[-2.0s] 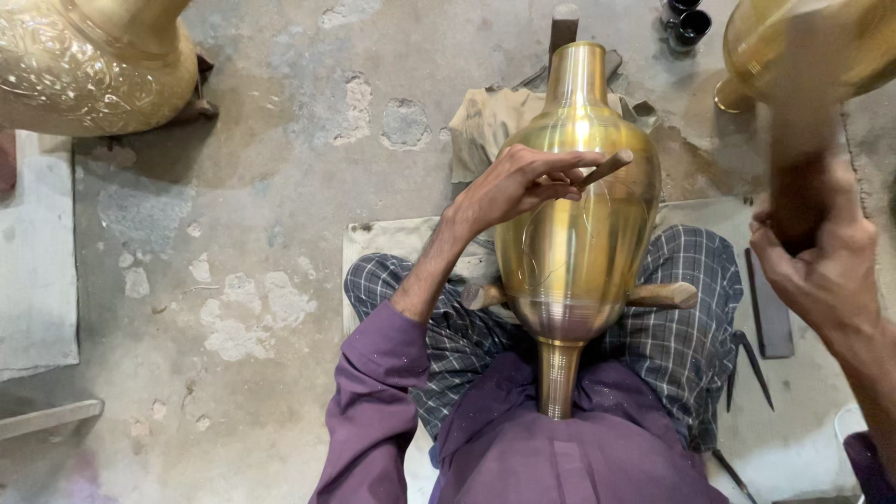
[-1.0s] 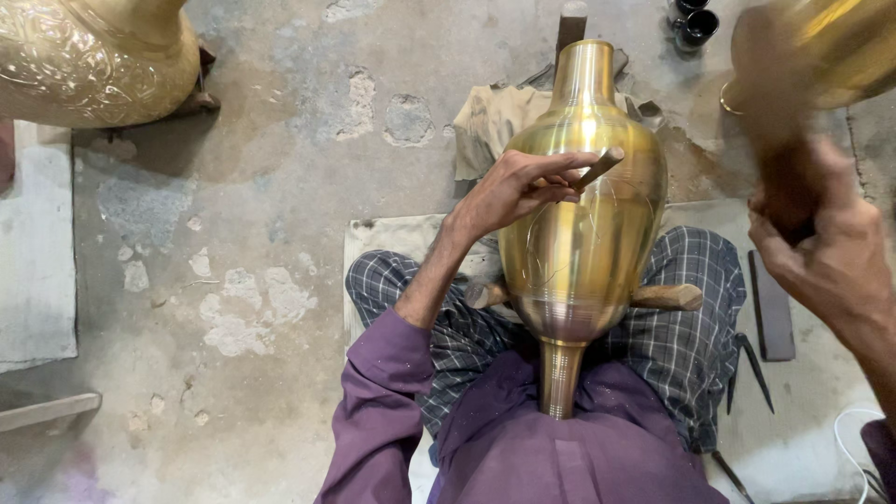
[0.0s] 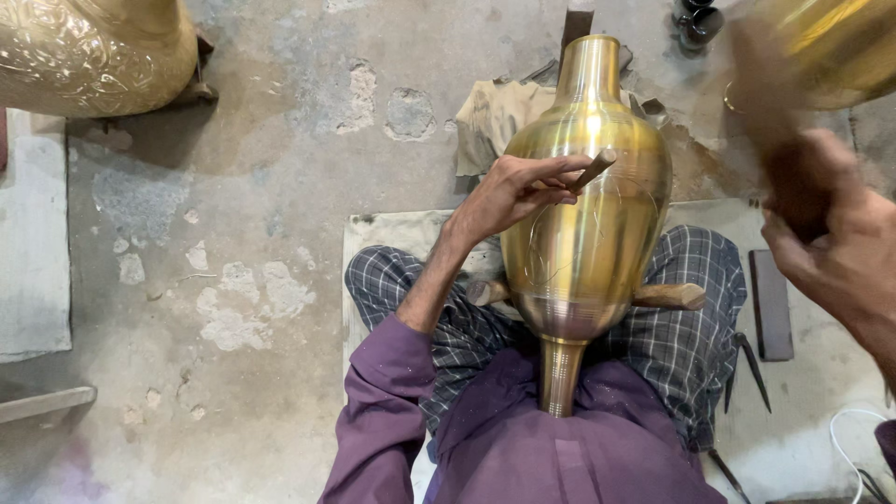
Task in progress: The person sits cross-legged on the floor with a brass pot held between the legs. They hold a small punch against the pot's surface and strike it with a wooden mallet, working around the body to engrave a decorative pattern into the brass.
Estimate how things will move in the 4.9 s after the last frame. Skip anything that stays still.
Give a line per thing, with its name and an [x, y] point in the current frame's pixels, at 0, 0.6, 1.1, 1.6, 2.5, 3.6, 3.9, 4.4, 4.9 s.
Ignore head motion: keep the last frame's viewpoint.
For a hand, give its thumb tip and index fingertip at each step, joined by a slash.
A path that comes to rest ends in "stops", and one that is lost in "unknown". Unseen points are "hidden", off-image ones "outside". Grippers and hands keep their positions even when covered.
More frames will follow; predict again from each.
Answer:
small metal punch: [591, 172] [586, 175] [581, 176] [572, 176] [471, 139] [583, 149] [608, 166] [627, 179] [624, 181]
flat wooden mallet: [781, 129] [705, 170] [698, 166] [689, 167] [706, 198] [774, 253] [737, 211] [698, 219] [782, 187]
left hand: [567, 198]/[589, 158] [563, 203]/[583, 161] [560, 203]/[578, 162] [557, 201]/[570, 159] [481, 127]/[466, 102] [583, 190]/[581, 131] [592, 195]/[612, 147] [599, 205]/[637, 163] [598, 207]/[630, 162]
right hand: [774, 211]/[811, 126] [792, 209]/[753, 145] [796, 202]/[753, 141] [785, 204]/[741, 141] [696, 267]/[661, 200] [681, 285]/[686, 278] [718, 275]/[751, 224] [724, 271]/[732, 208] [763, 239]/[818, 172]

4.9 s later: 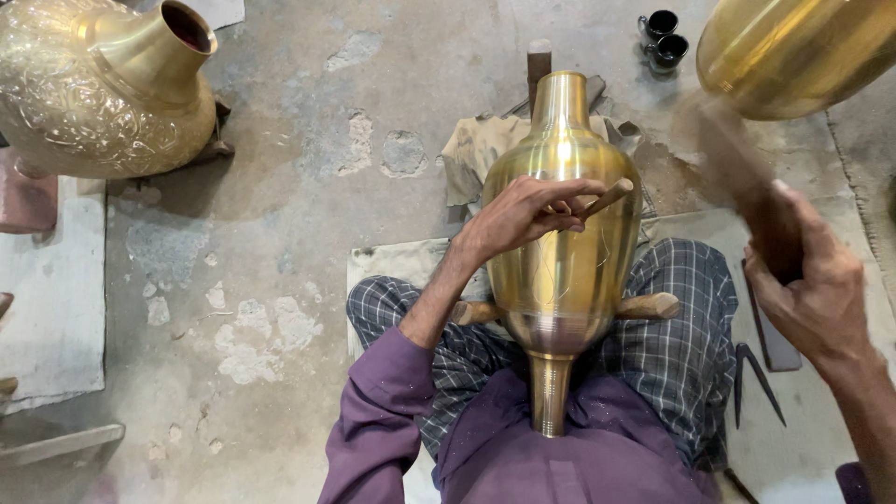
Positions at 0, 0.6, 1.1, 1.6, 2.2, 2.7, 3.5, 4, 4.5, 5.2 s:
small metal punch: [603, 200] [600, 200] [598, 197] [600, 201] [600, 197] [604, 201] [595, 206] [592, 206] [585, 204] [572, 203]
flat wooden mallet: [753, 196] [697, 209] [712, 199] [700, 208] [753, 184] [755, 181] [697, 210] [698, 204] [696, 197] [720, 136]
left hand: [582, 226]/[606, 183] [580, 226]/[604, 179] [579, 224]/[600, 178] [581, 229]/[603, 182] [581, 224]/[602, 177] [581, 231]/[605, 185] [575, 231]/[596, 187] [572, 232]/[590, 188] [572, 232]/[583, 186] [569, 231]/[569, 189]
right hand: [744, 247]/[784, 179] [749, 261]/[737, 195] [754, 264]/[753, 186] [759, 268]/[744, 196] [771, 249]/[797, 172] [755, 254]/[780, 172] [767, 265]/[740, 198] [778, 249]/[740, 183] [785, 238]/[737, 177] [748, 201]/[732, 112]

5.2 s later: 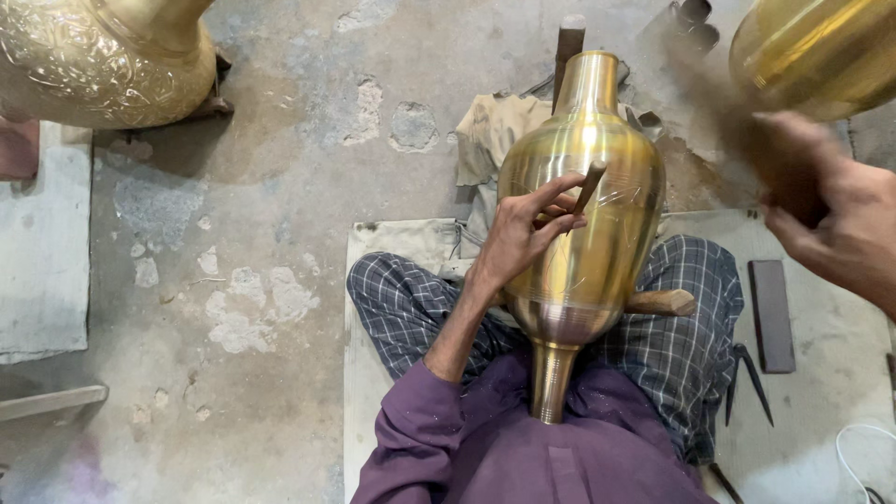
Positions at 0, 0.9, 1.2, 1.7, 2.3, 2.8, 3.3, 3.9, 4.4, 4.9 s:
small metal punch: [587, 192] [565, 196] [563, 197] [564, 201] [563, 203] [559, 211] [561, 214] [561, 214] [565, 219] [567, 224]
flat wooden mallet: [749, 133] [671, 157] [674, 118] [644, 158] [631, 142] [631, 166] [629, 172] [625, 146] [631, 177] [636, 189]
left hand: [580, 220]/[585, 177] [573, 226]/[563, 184] [571, 224]/[557, 179] [572, 227]/[556, 184] [573, 231]/[560, 192] [570, 234]/[555, 196] [571, 238]/[556, 200] [572, 238]/[561, 201] [574, 245]/[559, 204] [574, 251]/[565, 210]
right hand: [769, 202]/[766, 109] [761, 183]/[703, 122] [778, 154]/[735, 84] [744, 178]/[688, 124] [720, 168]/[673, 101] [725, 187]/[667, 133] [727, 184]/[686, 138] [711, 175]/[686, 113] [722, 196]/[692, 147] [724, 210]/[701, 166]

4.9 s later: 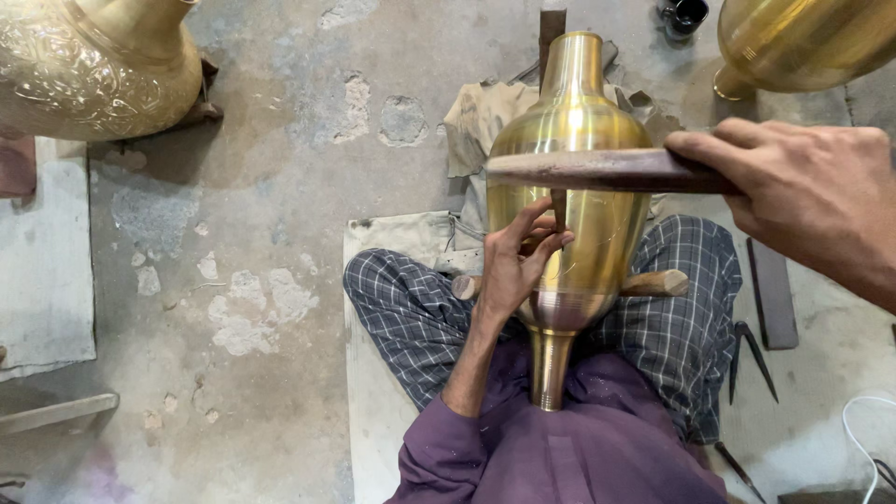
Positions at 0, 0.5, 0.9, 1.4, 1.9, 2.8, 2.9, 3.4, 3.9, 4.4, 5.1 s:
small metal punch: [560, 210] [566, 219] [569, 219] [572, 224] [576, 225] [583, 235] [586, 241] [459, 152] [473, 169] [476, 153] [534, 120]
flat wooden mallet: [627, 171] [630, 184] [640, 144] [644, 165] [654, 188] [688, 166] [646, 216] [711, 189] [671, 168] [686, 162] [727, 213]
left hand: [568, 237]/[557, 197] [570, 238]/[562, 200] [567, 242]/[562, 203] [570, 245]/[569, 205] [564, 247]/[569, 208] [569, 255]/[579, 216] [571, 261]/[582, 222] [480, 173]/[458, 140] [466, 126]/[476, 138] [479, 139]/[503, 140] [545, 146]/[528, 90]
right hand: [717, 188]/[692, 144] [724, 201]/[697, 158] [713, 191]/[703, 137] [719, 203]/[706, 150] [731, 211]/[715, 164] [703, 240]/[717, 183] [718, 237]/[701, 197] [685, 247]/[690, 198] [640, 193]/[628, 153] [664, 225]/[643, 159] [687, 258]/[695, 253]

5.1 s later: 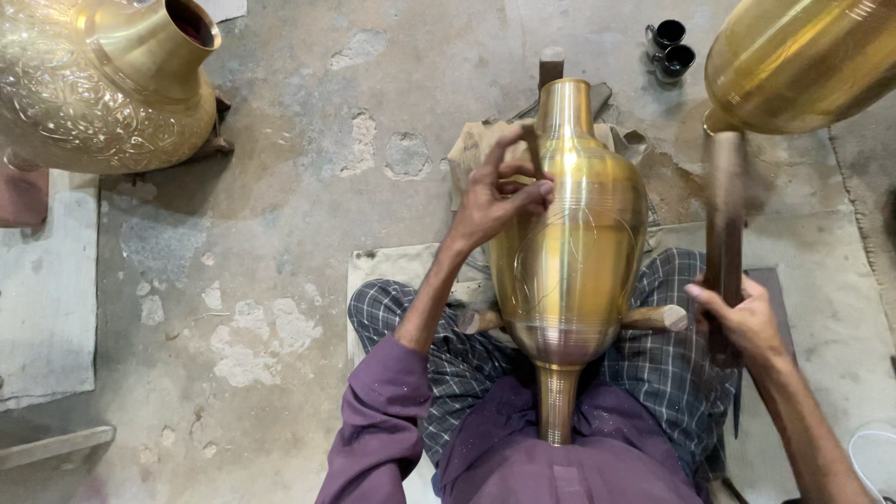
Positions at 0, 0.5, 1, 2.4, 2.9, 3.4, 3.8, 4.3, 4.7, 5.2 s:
small metal punch: [535, 157] [600, 163] [616, 160] [617, 166] [612, 167] [608, 165] [603, 168] [587, 174] stops
flat wooden mallet: [724, 245] [721, 207] [694, 225] [722, 157] [723, 149] [717, 144] [733, 158] [755, 91] [730, 92] [702, 130]
left hand: [546, 182]/[529, 129] [589, 189]/[603, 138] [596, 191]/[621, 143] [595, 200]/[617, 152] [591, 200]/[612, 153] [589, 201]/[607, 153] [587, 202]/[601, 153] [583, 205]/[587, 156] stops
right hand: [687, 288]/[695, 283] [717, 274]/[749, 214] [716, 281]/[719, 219] [782, 218]/[776, 146] [780, 205]/[774, 137] [783, 190]/[766, 126] [753, 207]/[735, 132] [750, 177]/[765, 90] [752, 179]/[758, 87] [747, 181]/[731, 98]

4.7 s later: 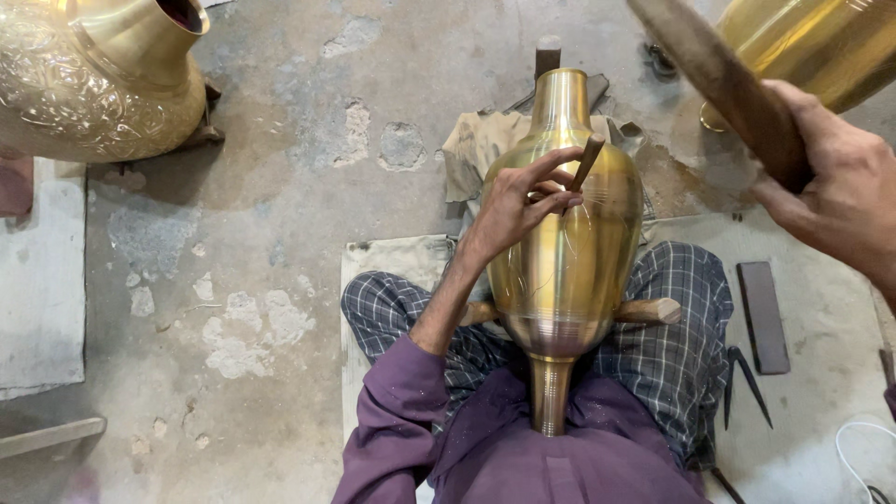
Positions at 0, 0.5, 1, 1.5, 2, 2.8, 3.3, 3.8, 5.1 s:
small metal punch: [584, 167] [580, 167] [576, 170] [576, 174] [572, 177] [565, 186] [562, 190] [559, 196] [553, 206]
flat wooden mallet: [728, 84] [698, 123] [705, 75] [701, 73] [668, 82] [650, 88] [637, 89] [617, 96] [615, 159]
left hand: [577, 199]/[582, 149] [574, 199]/[577, 152] [573, 202]/[571, 154] [574, 206]/[571, 157] [574, 210]/[568, 165] [569, 214]/[561, 172] [571, 216]/[558, 173] [569, 222]/[553, 179] [565, 228]/[545, 191]
right hand: [747, 173]/[756, 80] [742, 175]/[728, 90] [733, 148]/[733, 61] [731, 144]/[731, 55] [720, 142]/[719, 66] [718, 168]/[701, 81] [708, 160]/[686, 70] [701, 151]/[675, 76] [705, 182]/[671, 125]

